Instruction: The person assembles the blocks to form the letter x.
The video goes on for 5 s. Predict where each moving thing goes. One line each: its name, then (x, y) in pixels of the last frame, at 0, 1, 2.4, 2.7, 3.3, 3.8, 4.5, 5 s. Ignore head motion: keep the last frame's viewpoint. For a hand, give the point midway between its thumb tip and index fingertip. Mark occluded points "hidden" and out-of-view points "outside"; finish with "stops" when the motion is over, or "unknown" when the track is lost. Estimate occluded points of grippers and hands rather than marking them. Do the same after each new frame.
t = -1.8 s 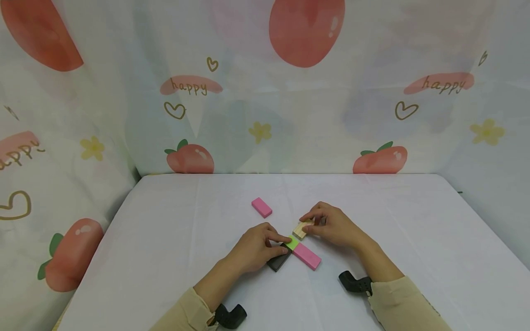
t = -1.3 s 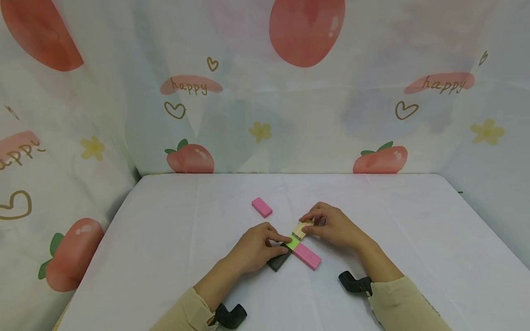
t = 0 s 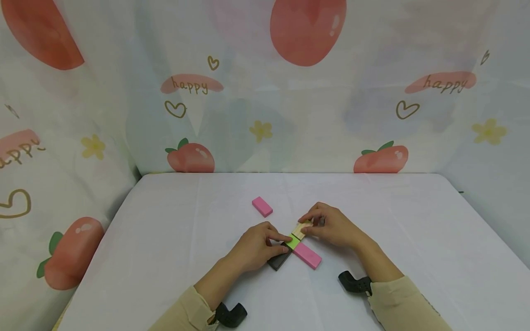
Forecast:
right hand: (310, 227) (309, 228) (310, 229) (311, 230) (310, 230) (311, 227) (308, 248) (307, 252)

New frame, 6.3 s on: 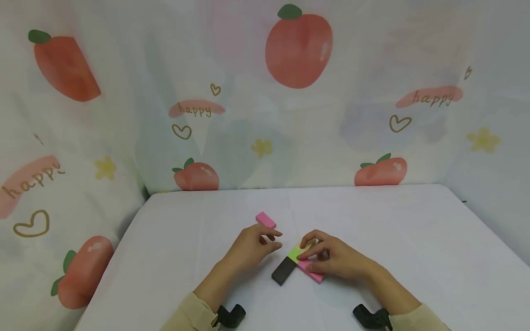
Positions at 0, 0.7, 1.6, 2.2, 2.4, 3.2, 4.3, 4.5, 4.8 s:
left hand: (291, 240) (285, 232) (281, 225) (277, 219) stops

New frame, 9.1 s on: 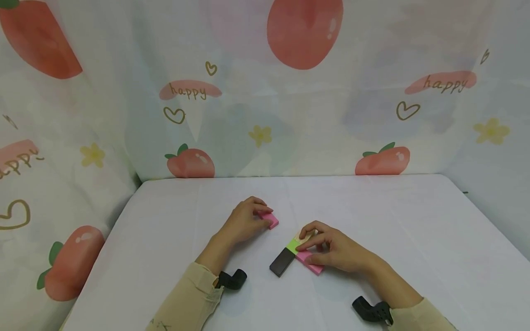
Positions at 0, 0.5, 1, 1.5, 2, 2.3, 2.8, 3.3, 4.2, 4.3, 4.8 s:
left hand: (281, 216) (282, 218) (283, 219) (283, 220) (284, 222) (284, 222) stops

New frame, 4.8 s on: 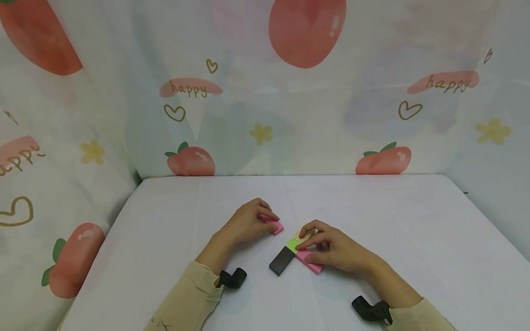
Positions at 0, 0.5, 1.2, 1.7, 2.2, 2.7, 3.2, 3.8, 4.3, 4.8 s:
left hand: (287, 224) (288, 225) (289, 226) (289, 227) (290, 228) (291, 229) (291, 229) (292, 230) stops

